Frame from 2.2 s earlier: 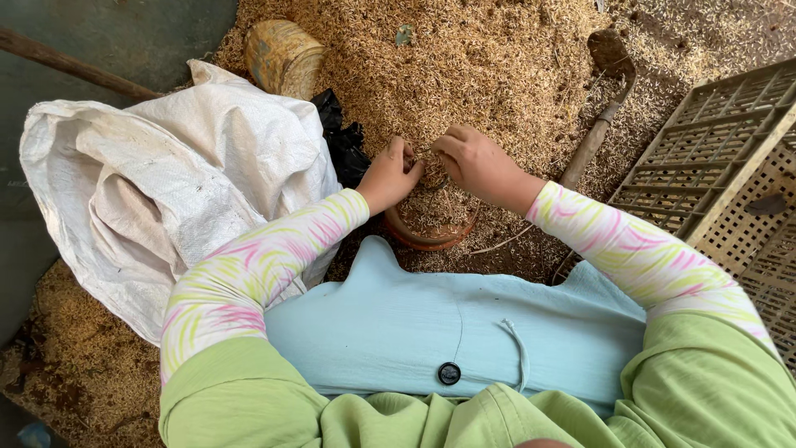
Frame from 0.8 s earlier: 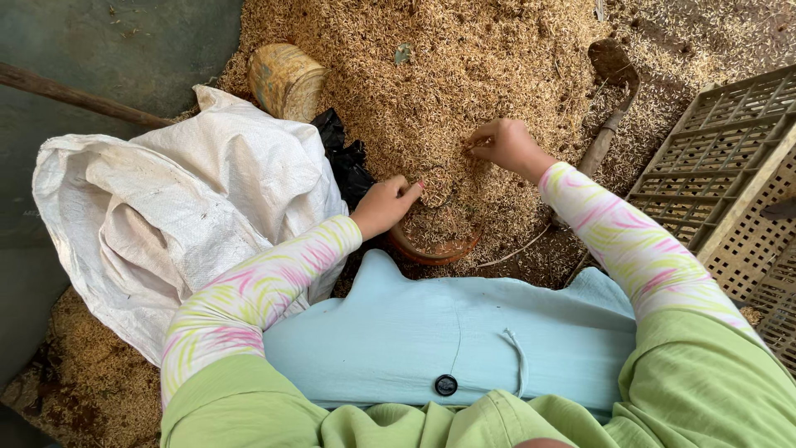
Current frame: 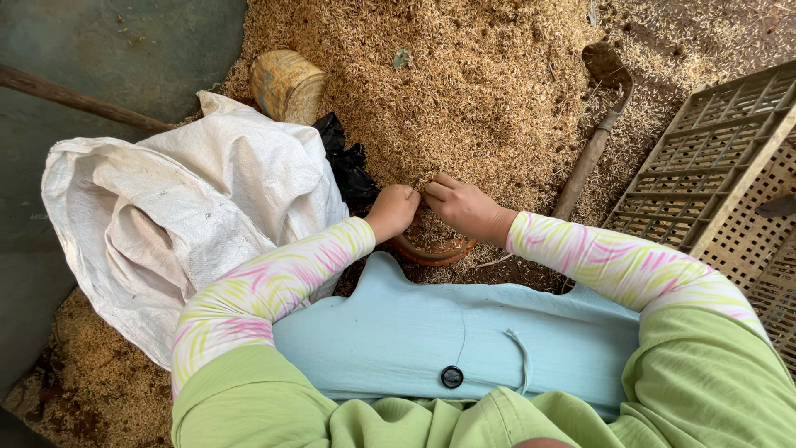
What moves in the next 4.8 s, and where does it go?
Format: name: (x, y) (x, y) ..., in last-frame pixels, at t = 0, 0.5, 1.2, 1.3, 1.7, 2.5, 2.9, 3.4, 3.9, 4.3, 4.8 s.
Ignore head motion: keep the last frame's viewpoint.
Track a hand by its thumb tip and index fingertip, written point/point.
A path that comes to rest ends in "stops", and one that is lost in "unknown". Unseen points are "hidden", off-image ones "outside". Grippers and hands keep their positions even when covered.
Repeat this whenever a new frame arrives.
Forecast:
small black plastic seedling bag: (427, 193) (429, 200) (430, 189) (428, 189) (428, 189) (428, 198) (426, 195) (423, 191) (639, 181) (676, 271) (669, 286)
left hand: (419, 191)/(413, 206) (423, 202)/(431, 219) (420, 201)/(425, 219) (421, 200)/(426, 218) (421, 200)/(426, 218) (421, 198)/(428, 212) (417, 196)/(415, 204) (413, 182)/(407, 200) (463, 158)/(446, 174) (417, 186)/(409, 190) (378, 189)/(373, 194)
right hand: (444, 207)/(428, 195) (445, 201)/(433, 188) (448, 164)/(442, 161) (443, 169)/(440, 165) (457, 147)/(446, 137) (443, 201)/(425, 189) (437, 181)/(419, 176) (427, 175)/(435, 178) (652, 167)/(652, 166) (698, 260)/(693, 262) (691, 286)/(687, 290)

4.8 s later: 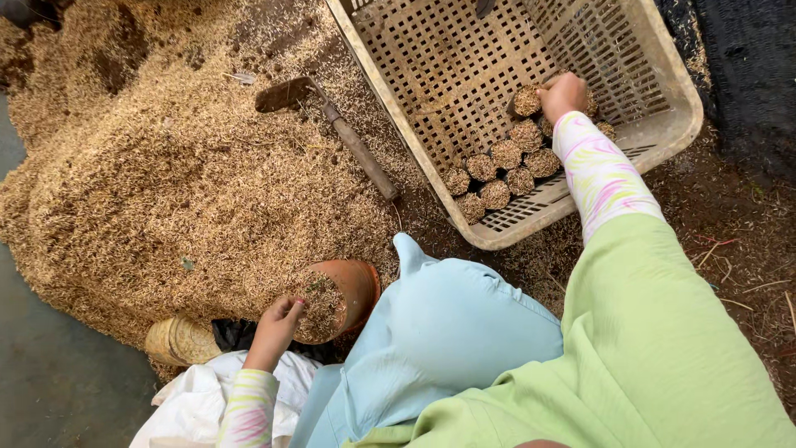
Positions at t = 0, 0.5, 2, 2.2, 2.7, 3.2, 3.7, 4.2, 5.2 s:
small black plastic seedling bag: hidden hidden (250, 287) (236, 266) (281, 263) (282, 269) (311, 256) (310, 263) (307, 253)
left hand: (301, 302)/(305, 306) (294, 302)/(294, 305) (235, 282)/(246, 291) (235, 277)/(231, 268) (273, 270)/(271, 260) (274, 279)/(272, 264) (302, 264)/(302, 250) (307, 266)/(305, 256) (299, 269)/(294, 251)
right hand: (535, 85)/(539, 88) (548, 92)/(558, 90) (301, 248)/(296, 249) (264, 265)/(244, 270) (297, 258)/(284, 261) (285, 232)/(252, 216) (260, 238)/(263, 234) (315, 256)/(295, 262) (282, 208)/(269, 193)

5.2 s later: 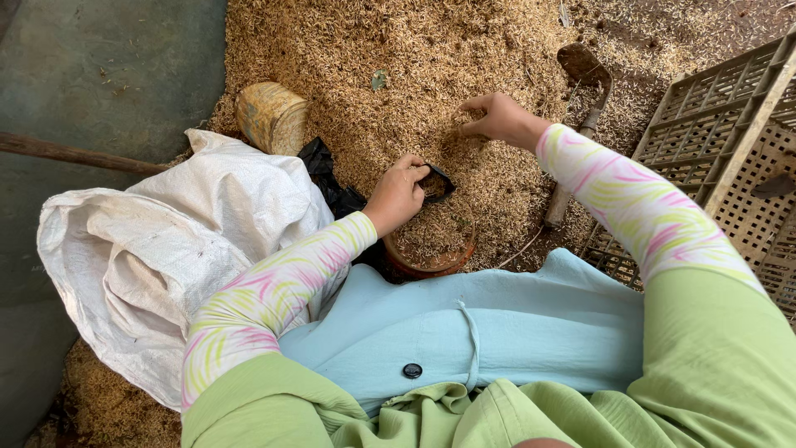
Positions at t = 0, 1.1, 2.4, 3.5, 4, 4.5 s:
small black plastic seedling bag: (435, 184) (434, 187) (438, 199) stops
left hand: (416, 187)/(427, 171) (418, 195)/(428, 170) (422, 208)/(440, 187) (415, 203)/(435, 176) (414, 197)/(417, 172) (416, 203)/(429, 189)
right hand: (461, 134)/(458, 110) (457, 167)/(444, 175) (409, 140)/(406, 130) (426, 151)/(418, 155) (433, 206)/(428, 196) (510, 120)/(503, 93)

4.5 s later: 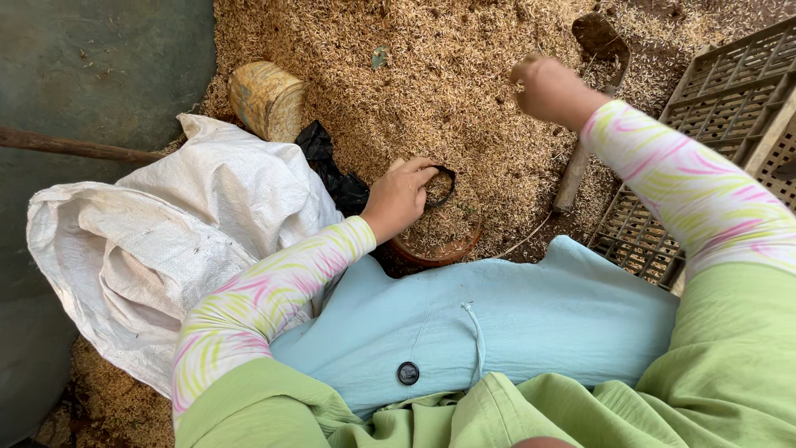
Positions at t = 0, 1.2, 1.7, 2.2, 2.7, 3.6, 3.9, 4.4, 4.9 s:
left hand: (421, 189)/(434, 174) (422, 180)/(429, 167) (426, 188)/(429, 173) (433, 198)/(431, 179) (423, 175)/(408, 178) (424, 190)/(425, 205) (420, 193)/(426, 214) (427, 209)/(432, 220) (406, 222)/(403, 218)
right hand: (519, 98)/(512, 70) (462, 180)/(439, 161) (480, 122)/(471, 115) (470, 147)/(464, 122) (435, 169)/(424, 149) (449, 193)/(427, 184) (448, 197)/(428, 192) (464, 207)/(446, 188) (531, 98)/(510, 89)

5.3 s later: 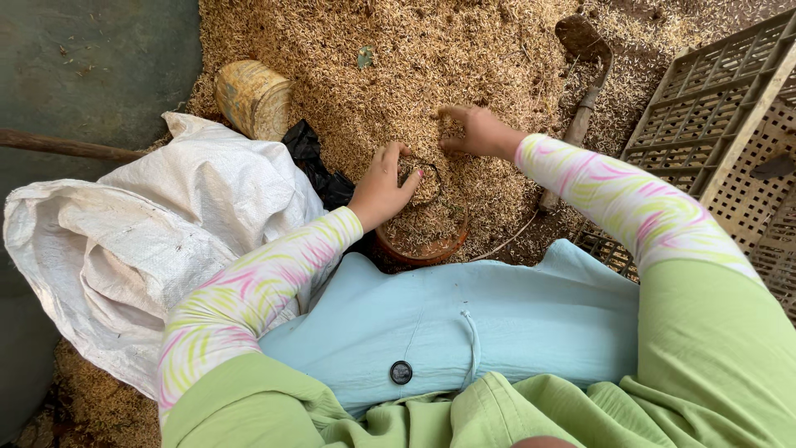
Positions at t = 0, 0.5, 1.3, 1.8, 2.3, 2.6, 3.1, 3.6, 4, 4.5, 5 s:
left hand: (418, 174)/(402, 158) (415, 192)/(410, 207) (412, 194)/(412, 205) (409, 181)/(398, 189) (400, 180)/(396, 191) (402, 183)/(401, 197) (409, 215)/(420, 192) (407, 194)/(394, 200) (406, 193)/(400, 205) (408, 201)/(417, 218) (410, 197)/(421, 215)
right hand: (445, 143)/(442, 115) (447, 159)/(439, 146) (439, 173)/(421, 163) (429, 189)/(411, 171) (427, 199)/(410, 191) (434, 205)/(412, 196) (421, 160)/(406, 149) (426, 187)/(412, 175) (438, 199)/(416, 192) stops

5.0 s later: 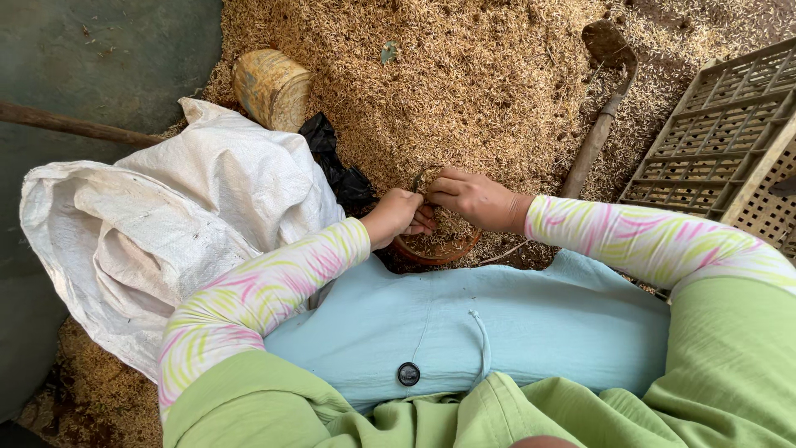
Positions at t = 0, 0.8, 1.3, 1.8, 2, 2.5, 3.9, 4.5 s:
small black plastic seedling bag: (429, 187) (436, 182) (436, 158) (742, 226) (727, 254) (658, 255) hidden hidden
small black plastic seedling bag: hidden hidden hidden hidden hidden hidden (365, 183) (401, 144)
left hand: (422, 196)/(432, 214) (426, 179)/(408, 191) (435, 150)/(424, 176) (507, 175)/(499, 195) (474, 190)/(473, 200) (327, 139)/(332, 150) (365, 180)/(352, 163) (397, 116)/(395, 119)
right hand: (451, 205)/(430, 198) (447, 172)/(446, 158) (448, 147)/(459, 155) (772, 218)/(765, 233) (753, 251)/(742, 253) (672, 253)/(681, 253) unknown

